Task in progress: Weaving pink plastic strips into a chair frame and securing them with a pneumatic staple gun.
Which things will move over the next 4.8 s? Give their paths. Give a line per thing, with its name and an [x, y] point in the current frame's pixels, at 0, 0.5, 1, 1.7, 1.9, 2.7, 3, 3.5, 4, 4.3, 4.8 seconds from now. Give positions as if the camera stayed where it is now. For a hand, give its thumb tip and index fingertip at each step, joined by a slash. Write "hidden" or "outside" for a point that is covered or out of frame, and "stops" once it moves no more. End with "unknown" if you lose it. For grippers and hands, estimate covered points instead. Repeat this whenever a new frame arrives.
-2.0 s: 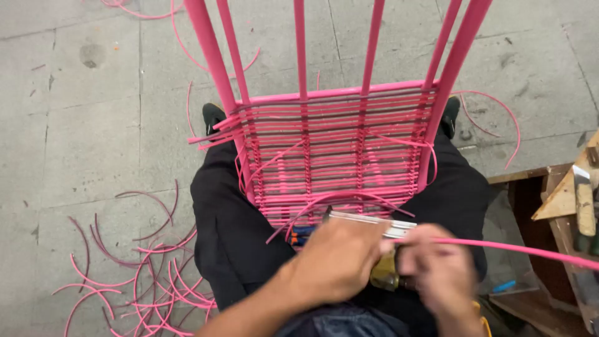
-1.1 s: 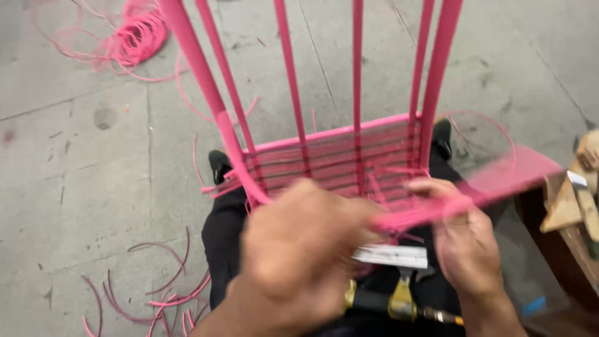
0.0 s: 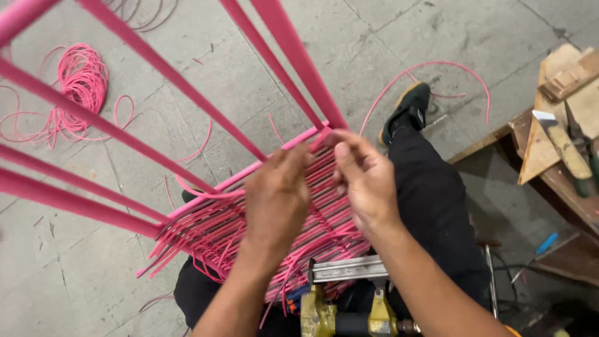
pink woven chair frame: [257, 187] [247, 189] [242, 187] [244, 184] [243, 187] [241, 191] [240, 190] [246, 185] [247, 182] [246, 183] [244, 186]
yellow pneumatic staple gun: [346, 307] [346, 307] [346, 307] [346, 307] [346, 307] [346, 307] [346, 307] [339, 307] [340, 298] [382, 190] [371, 174]
pink plastic strip: [245, 191] [214, 181] [232, 190] [240, 184] [241, 187] [235, 187] [235, 186] [235, 186] [232, 173] stops
left hand: [307, 162]/[314, 145] [309, 145]/[309, 139] [290, 164]/[297, 147] [307, 143]/[304, 139] [308, 146]/[305, 138] [303, 146]/[306, 143] [305, 144]/[304, 143] [306, 139]/[304, 142] [296, 139]/[299, 140] [289, 141]/[292, 141] [286, 144]/[292, 139]
right hand: [339, 146]/[330, 136] [351, 145]/[348, 139] [345, 136]/[346, 129] [322, 131]/[342, 118] [319, 130]/[341, 119] [322, 134]/[336, 124] [357, 147]/[358, 142] [327, 328]/[307, 295] [346, 336]/[333, 273] [360, 220]/[354, 184] [354, 200]/[346, 176]

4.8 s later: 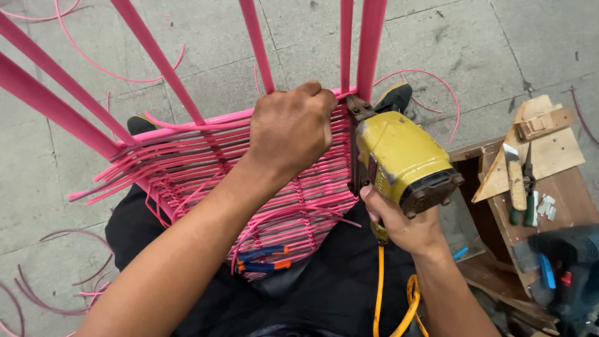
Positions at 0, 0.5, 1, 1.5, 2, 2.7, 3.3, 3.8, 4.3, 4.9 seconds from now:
pink woven chair frame: [243, 140] [243, 139] [243, 139] [242, 138] [241, 138] [241, 140] [245, 142] [258, 145] [265, 155] [267, 145]
yellow pneumatic staple gun: [398, 168] [394, 168] [399, 166] [400, 165] [398, 166] [392, 166] [345, 324] [350, 306] [355, 297] [355, 297]
pink plastic strip: [243, 123] [244, 122] [244, 122] [243, 123] [243, 122] [241, 122] [238, 117] [238, 122] [267, 126] [256, 129]
pink plastic strip: hidden hidden hidden hidden hidden hidden hidden hidden [302, 211] [293, 167]
dark mauve plastic strip: [286, 217] [286, 217] [286, 217] [286, 217] [286, 217] [286, 217] [286, 217] [286, 217] [258, 167] [200, 60]
left hand: [319, 111]/[324, 108] [317, 110]/[322, 110] [318, 110]/[321, 109] [315, 109]/[322, 108] [313, 109]/[323, 104] [316, 109]/[324, 105] [335, 101]/[323, 95] [304, 110]/[309, 107] [262, 131]/[261, 133] [153, 89]/[173, 60]
right hand: [365, 188]/[365, 163] [361, 189]/[366, 172] [365, 189]/[369, 180] [366, 189]/[369, 174] [362, 191]/[368, 184] [356, 190]/[361, 186] outside/[323, 269] [346, 326]/[337, 291] [331, 212]/[331, 211] [404, 191]/[390, 173]

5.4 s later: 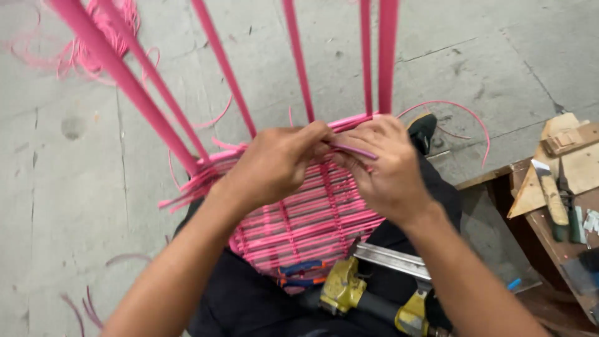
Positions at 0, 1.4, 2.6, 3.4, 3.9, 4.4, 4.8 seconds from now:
pink woven chair frame: [290, 159] [291, 161] [281, 156] [285, 160] [278, 158] [273, 158] [271, 155]
yellow pneumatic staple gun: [373, 293] [373, 293] [373, 293] [373, 293] [356, 282] [388, 200] [401, 164]
pink plastic strip: [323, 148] [306, 151] [279, 146] [281, 151] [276, 142] [270, 145] [271, 142]
left hand: [319, 151]/[328, 137] [332, 147]/[340, 136] [347, 124]/[344, 122] [350, 124]/[343, 129] [345, 117]/[340, 122] [340, 117]/[334, 123] [333, 122]/[333, 126]
right hand: [330, 159]/[331, 139] [368, 131]/[360, 125] [359, 119]/[372, 112] [334, 275]/[329, 252] [338, 297]/[325, 255] [358, 224]/[366, 196] [375, 190]/[377, 180]

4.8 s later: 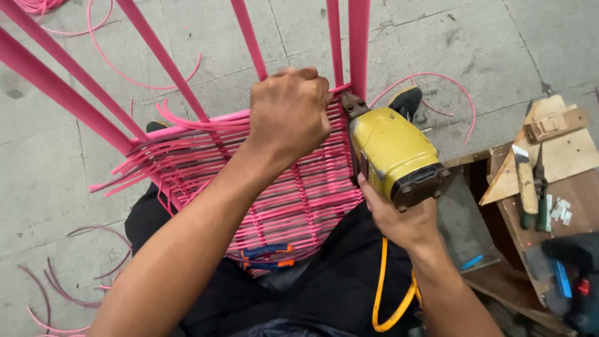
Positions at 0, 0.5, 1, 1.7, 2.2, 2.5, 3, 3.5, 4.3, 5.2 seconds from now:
pink woven chair frame: [245, 136] [245, 136] [244, 135] [247, 135] [251, 134] [240, 153] [245, 156] [256, 154] [251, 152] [248, 154]
yellow pneumatic staple gun: [393, 157] [384, 153] [386, 152] [384, 153] [386, 159] [341, 287] [358, 274] [347, 269] stops
pink plastic strip: [243, 122] [244, 123] [244, 122] [246, 124] [246, 119] [233, 136] [227, 133] [240, 133] [230, 139] [238, 138]
left hand: [318, 100]/[318, 105] [313, 102]/[315, 105] [311, 103]/[314, 104] [310, 103]/[315, 104] [320, 98]/[321, 99] [308, 112]/[308, 102] [288, 125]/[288, 113] [286, 122]/[286, 115] [280, 141]/[273, 138] [288, 211]/[308, 193]
right hand: [362, 182]/[366, 170] [358, 180]/[365, 162] [358, 183]/[369, 162] [354, 178]/[363, 161] [358, 186]/[376, 146] [340, 285]/[316, 226] [333, 280]/[323, 244] [245, 261]/[250, 257] [321, 119]/[313, 126] [428, 172]/[413, 171]

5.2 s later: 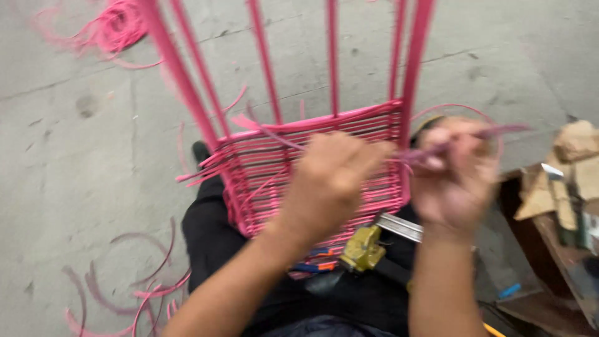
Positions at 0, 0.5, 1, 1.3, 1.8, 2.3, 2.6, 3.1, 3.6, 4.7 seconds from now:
yellow pneumatic staple gun: [382, 255] [382, 255] [382, 255] [382, 255] [382, 255] [382, 255] [382, 255] [382, 255] [382, 255] [388, 241]
dark mauve plastic strip: [374, 154] [347, 125] [333, 137] [322, 138] [309, 129] [304, 117] [299, 111] [295, 114] [295, 119] [304, 114]
left hand: [366, 169]/[388, 149] [349, 127]/[353, 117] [363, 139]/[374, 125] [354, 132]/[360, 125] [374, 119]/[368, 121] [372, 106]/[364, 110] [371, 102]/[364, 106] [370, 101]/[365, 101] [367, 102]/[363, 107] [368, 102]/[368, 103]
right hand: [471, 147]/[458, 148] [464, 115]/[458, 114] [383, 131]/[378, 133] [394, 121]/[385, 116] [391, 112]/[385, 109] [408, 115]/[399, 115] [398, 117]/[391, 116] [379, 95]/[389, 86] [388, 109]/[409, 94] [376, 266]/[377, 217]

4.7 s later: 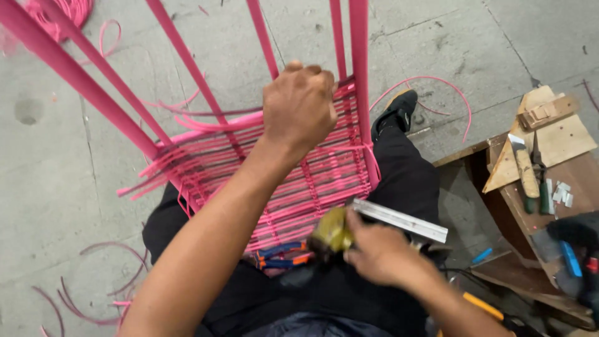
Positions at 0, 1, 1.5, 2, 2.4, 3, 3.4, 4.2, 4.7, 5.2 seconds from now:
pink woven chair frame: [262, 136] [265, 130] [263, 133] [265, 139] [256, 150] [263, 159] [260, 153] [253, 157] [256, 146] [260, 152]
yellow pneumatic staple gun: [360, 236] [397, 133] [396, 135] [392, 127] [371, 175] [358, 264] [350, 270] stops
dark mauve plastic strip: [255, 110] [258, 109] [255, 111] [254, 109] [248, 107] [262, 117] [267, 120] [265, 125] [251, 123] [274, 120]
left hand: [323, 91]/[324, 92] [319, 95]/[323, 96] [315, 95]/[320, 99] [320, 87]/[325, 92] [328, 84]/[320, 89] [287, 120]/[284, 109] [275, 125]/[275, 97] [261, 124]/[255, 104] [268, 150]/[266, 130] [275, 126]/[274, 118]
right hand: [353, 260]/[351, 209] [368, 162]/[375, 148] [370, 161]/[376, 146] [367, 157]/[377, 128] [370, 198]/[380, 131] [343, 278]/[336, 252] [298, 116]/[295, 131] [329, 116]/[329, 119] [296, 127]/[295, 125] [299, 126]/[298, 125]

